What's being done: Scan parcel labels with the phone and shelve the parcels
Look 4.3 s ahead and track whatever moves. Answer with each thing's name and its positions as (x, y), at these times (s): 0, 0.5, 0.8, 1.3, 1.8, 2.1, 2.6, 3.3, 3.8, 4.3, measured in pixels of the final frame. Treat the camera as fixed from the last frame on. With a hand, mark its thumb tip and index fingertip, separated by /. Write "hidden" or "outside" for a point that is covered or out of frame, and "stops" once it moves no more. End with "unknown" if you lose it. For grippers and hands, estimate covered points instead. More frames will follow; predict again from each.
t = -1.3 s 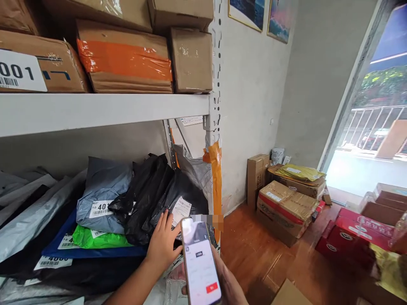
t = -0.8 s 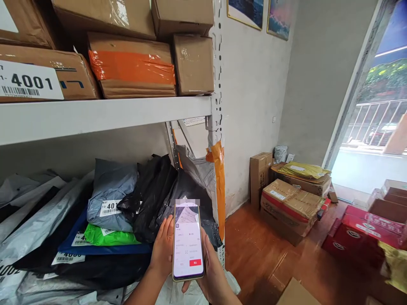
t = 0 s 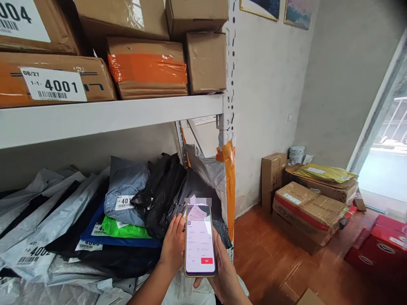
smartphone: (200, 238) (199, 228) (199, 226) (199, 223) (201, 225) (219, 241) (211, 229) (213, 222) (214, 274) outside
dark gray mailer with white label: (198, 193) (198, 188) (199, 187) (199, 185) (197, 188) (197, 198) (199, 205) stops
crumpled black plastic mailer: (162, 193) (162, 193) (162, 193) (162, 193) (162, 193) (162, 193) (160, 186) (165, 197) (169, 202) (169, 202)
left hand: (186, 236)/(191, 220) (189, 235)/(190, 222) (189, 237)/(189, 222) (189, 237)/(189, 224) (188, 239)/(190, 223) (194, 214)/(189, 203) (177, 193)/(177, 183) (169, 192)/(164, 185) (170, 259)/(176, 241) outside
right hand: (213, 232)/(200, 220) (212, 222)/(196, 215) unknown

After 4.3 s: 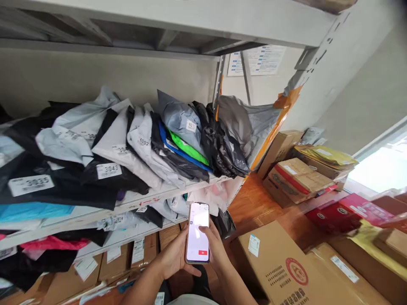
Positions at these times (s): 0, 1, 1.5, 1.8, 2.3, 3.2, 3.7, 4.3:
smartphone: (198, 232) (162, 275) (167, 270) (177, 270) (214, 266) (250, 280) (259, 258) (231, 234)
left hand: (190, 223)/(206, 232) (148, 293)/(164, 251) outside/(163, 246) outside/(175, 244) (201, 280)/(212, 246) (196, 191)/(191, 189) (218, 197)/(209, 188) (187, 195)/(184, 194)
right hand: (199, 227)/(198, 217) (166, 289)/(161, 252) (171, 274)/(168, 245) (174, 285)/(179, 248) (223, 273)/(216, 250) (268, 281)/(250, 264) (276, 261)/(262, 248) (243, 235)/(230, 227)

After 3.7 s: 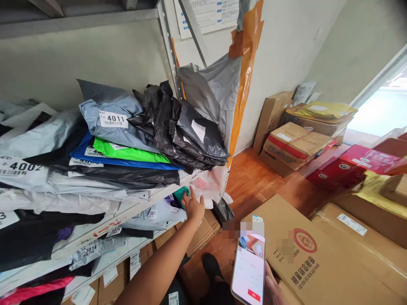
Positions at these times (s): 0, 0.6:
smartphone: (249, 269) (209, 247)
left hand: (200, 196)/(190, 187) (165, 202)/(162, 201)
right hand: (269, 271)/(253, 251) (224, 246)/(209, 237)

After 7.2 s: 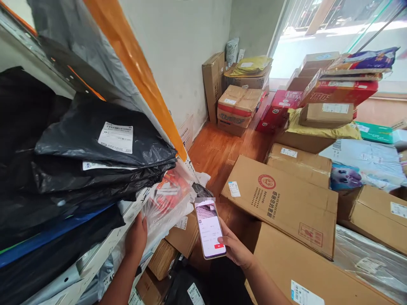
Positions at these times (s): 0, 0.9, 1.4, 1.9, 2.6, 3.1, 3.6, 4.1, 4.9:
smartphone: (210, 228) (165, 181) (164, 177) (172, 185) (184, 197) (182, 202) stops
left hand: (145, 217)/(146, 214) (146, 226)/(139, 232) (146, 225)/(138, 232) (145, 225)/(139, 232) (144, 225)/(138, 233) (142, 228)/(136, 235) (144, 226)/(139, 233) stops
right hand: (218, 239)/(209, 215) (171, 171)/(162, 178) (168, 165)/(163, 170) unknown

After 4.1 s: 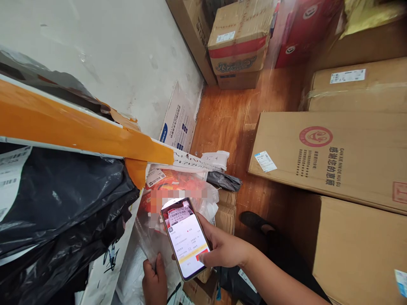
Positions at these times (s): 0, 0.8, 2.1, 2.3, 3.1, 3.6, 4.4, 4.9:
smartphone: (186, 238) (184, 240) (190, 203) (191, 210) hidden hidden hidden hidden
translucent bag with red contents: (169, 210) (169, 211) hidden (170, 222) stops
right hand: (198, 268)/(180, 218) (197, 271)/(179, 221) (177, 202)/(181, 197) (181, 208)/(186, 201) unknown

